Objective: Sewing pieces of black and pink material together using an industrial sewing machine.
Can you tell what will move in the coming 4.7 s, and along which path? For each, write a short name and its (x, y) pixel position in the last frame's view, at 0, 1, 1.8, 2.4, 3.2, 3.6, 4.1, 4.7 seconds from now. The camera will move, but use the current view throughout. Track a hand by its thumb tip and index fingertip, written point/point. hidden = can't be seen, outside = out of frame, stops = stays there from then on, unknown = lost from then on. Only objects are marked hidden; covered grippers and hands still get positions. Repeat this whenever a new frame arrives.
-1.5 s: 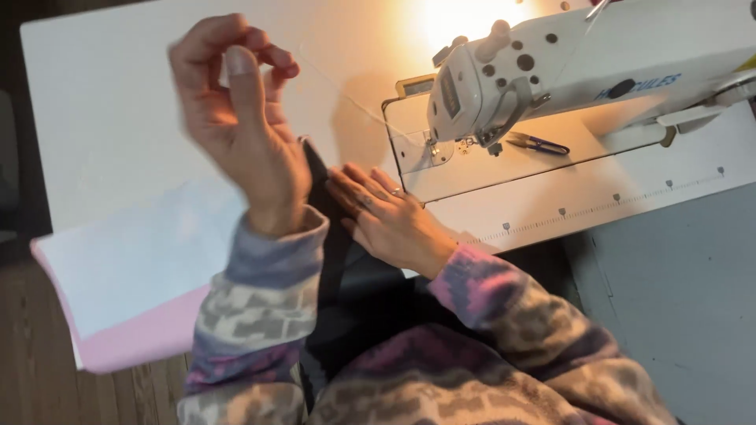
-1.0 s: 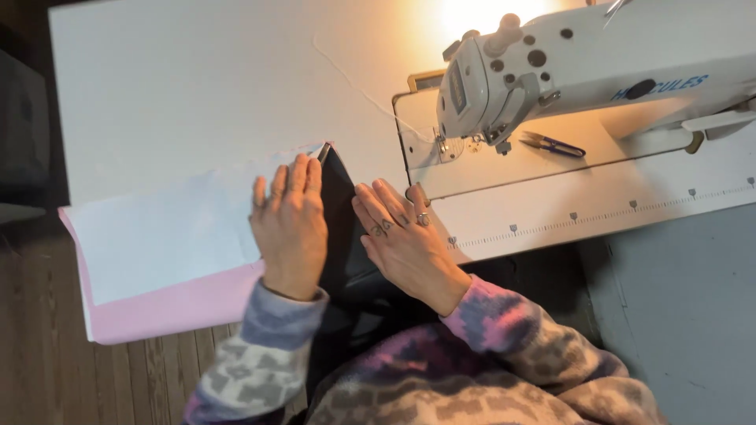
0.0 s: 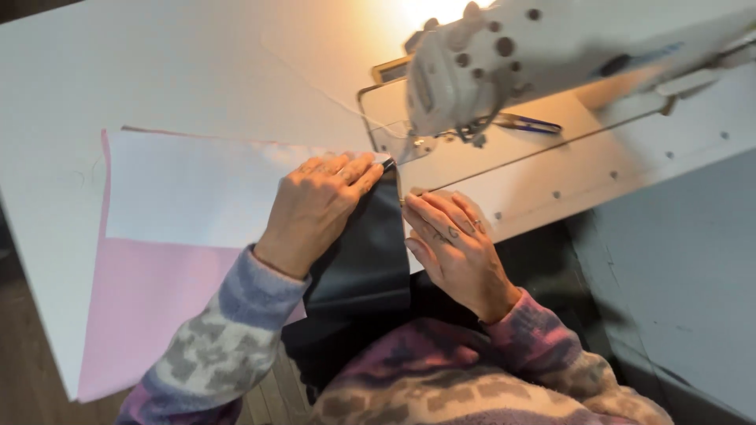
layered black, pink and white material: (230, 254) (259, 212) (263, 214) (254, 212) (245, 228) stops
left hand: (354, 191)/(375, 164) (387, 181)/(397, 151) (381, 180)/(396, 141) (381, 176)/(396, 137) (385, 169)/(396, 139) stops
right hand: (409, 243)/(405, 211) (414, 222)/(420, 178) (411, 218)/(416, 175) (414, 217)/(413, 188) (409, 225)/(410, 200) stops

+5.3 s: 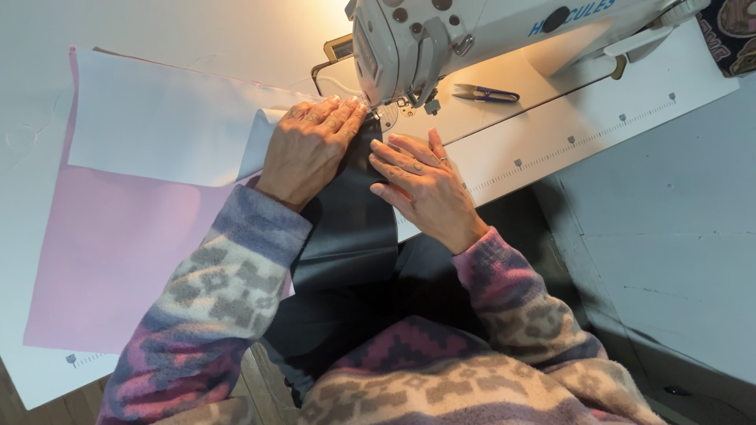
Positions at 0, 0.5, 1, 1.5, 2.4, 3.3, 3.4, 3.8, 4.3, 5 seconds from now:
layered black, pink and white material: (213, 198) (213, 198) (210, 194) (210, 191) (214, 198) (219, 236) (209, 240) (194, 240) (216, 239) (218, 217)
left hand: (345, 132)/(356, 104) (346, 128)/(356, 103) (342, 124)/(356, 98) (344, 124)/(359, 101) (344, 127)/(358, 101) (346, 129)/(354, 107) (344, 134)/(354, 110) (337, 133)/(349, 112) (344, 151)/(358, 123) (343, 149)/(371, 133)
right hand: (375, 193)/(372, 161) (377, 193)/(374, 160) (577, 82)/(614, 34) (582, 84)/(586, 51) (392, 212)/(399, 189) (431, 226)/(457, 214) (428, 222)/(452, 208) (429, 247)/(428, 258) (407, 254)/(402, 271) (382, 274)/(389, 294)

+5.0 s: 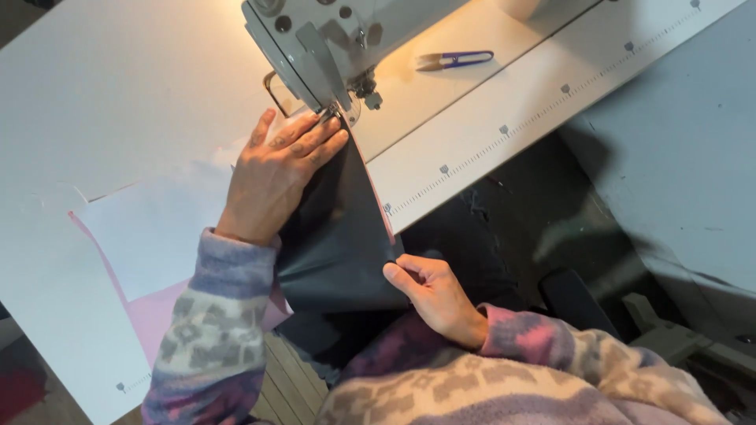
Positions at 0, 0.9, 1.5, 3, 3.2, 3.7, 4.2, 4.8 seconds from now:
layered black, pink and white material: (207, 254) (221, 291) (222, 287) (244, 253) (245, 249) (248, 246) (251, 258) (254, 273)
left hand: (316, 155)/(342, 130) (322, 161)/(334, 132) (320, 161)/(341, 128) (316, 304)/(369, 238) (327, 281)/(359, 246) (319, 286)/(354, 256) (335, 294)/(360, 256) (350, 289)/(395, 237)
right hand: (388, 272)/(400, 291) (429, 254)/(428, 261) (416, 258)/(415, 249) (425, 235)/(408, 246) (429, 233)/(410, 243) (426, 238)/(414, 251) (431, 232)/(417, 249) (421, 234)/(423, 254)

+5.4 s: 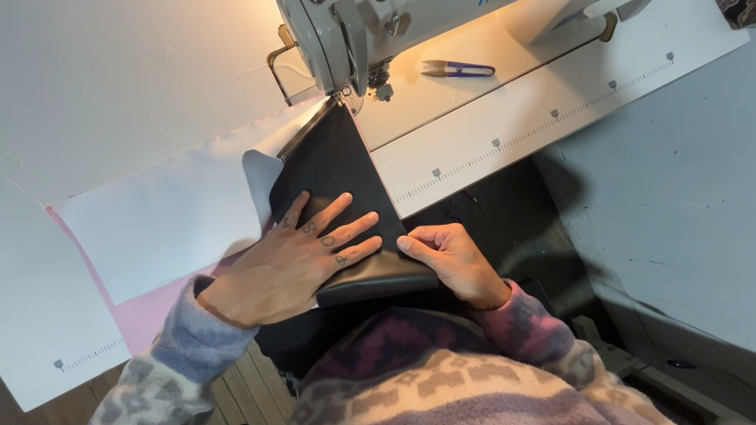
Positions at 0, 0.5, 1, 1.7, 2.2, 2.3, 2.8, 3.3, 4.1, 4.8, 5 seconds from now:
layered black, pink and white material: (230, 246) (228, 240) (227, 246) (252, 246) (250, 246) (250, 251) (244, 246) (244, 249) (246, 244) stops
left hand: (316, 287)/(383, 241) (317, 282)/(382, 241) (316, 290)/(379, 240) (351, 164)/(351, 120) (348, 149)/(352, 109) (348, 150)/(355, 111) (344, 144)/(347, 117) (336, 145)/(341, 117) stops
right hand: (403, 240)/(396, 257) (409, 239)/(399, 258) (409, 219)/(411, 244) (413, 217)/(411, 231) (410, 208)/(407, 221) (412, 213)/(409, 227) (412, 211)/(402, 219) (408, 209)/(398, 217) stops

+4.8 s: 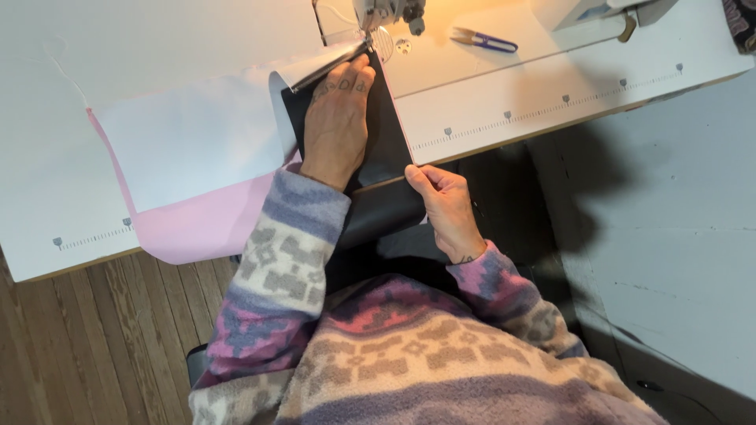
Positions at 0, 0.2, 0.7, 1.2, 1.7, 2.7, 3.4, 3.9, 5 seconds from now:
layered black, pink and white material: (260, 171) (258, 173) (256, 171) (245, 164) (233, 158) (237, 158) (238, 156) (234, 149) (219, 148)
left hand: (361, 99)/(368, 74) (360, 99)/(368, 74) (359, 96)/(367, 75) (348, 91)/(360, 67) (337, 84)/(352, 59) (340, 72)/(349, 41) (336, 71)/(346, 38) (334, 78)/(349, 43) (328, 110)/(333, 74)
right hand: (411, 171)/(403, 179) (410, 169)/(403, 182) (410, 169)/(400, 173) (404, 177)/(396, 187) (392, 186)/(385, 192) (404, 183)/(397, 184) (411, 185)/(404, 187) (410, 209)/(405, 208) (402, 249)/(399, 239)

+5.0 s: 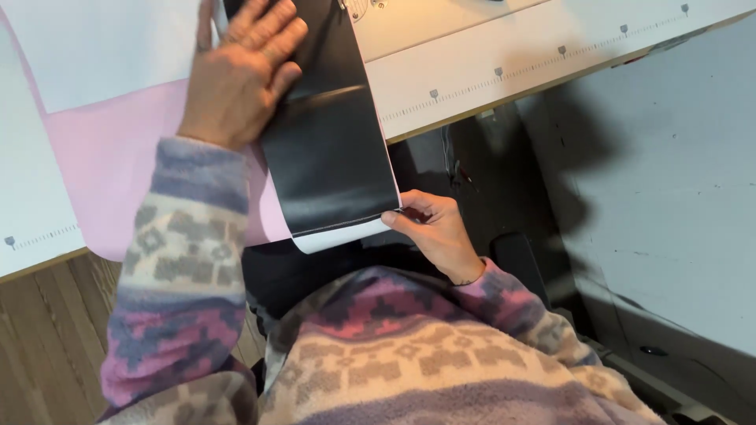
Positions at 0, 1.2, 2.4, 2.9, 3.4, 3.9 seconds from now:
layered black, pink and white material: (177, 112) (214, 132) (212, 129) (214, 129) (198, 103) (164, 113)
left hand: (298, 68)/(301, 27) (315, 8)/(316, 5) unknown
right hand: (386, 218)/(382, 208) (407, 207)/(401, 209) (407, 202)/(400, 207) (406, 199)/(397, 203) (395, 193)/(391, 204) (396, 188)/(392, 205)

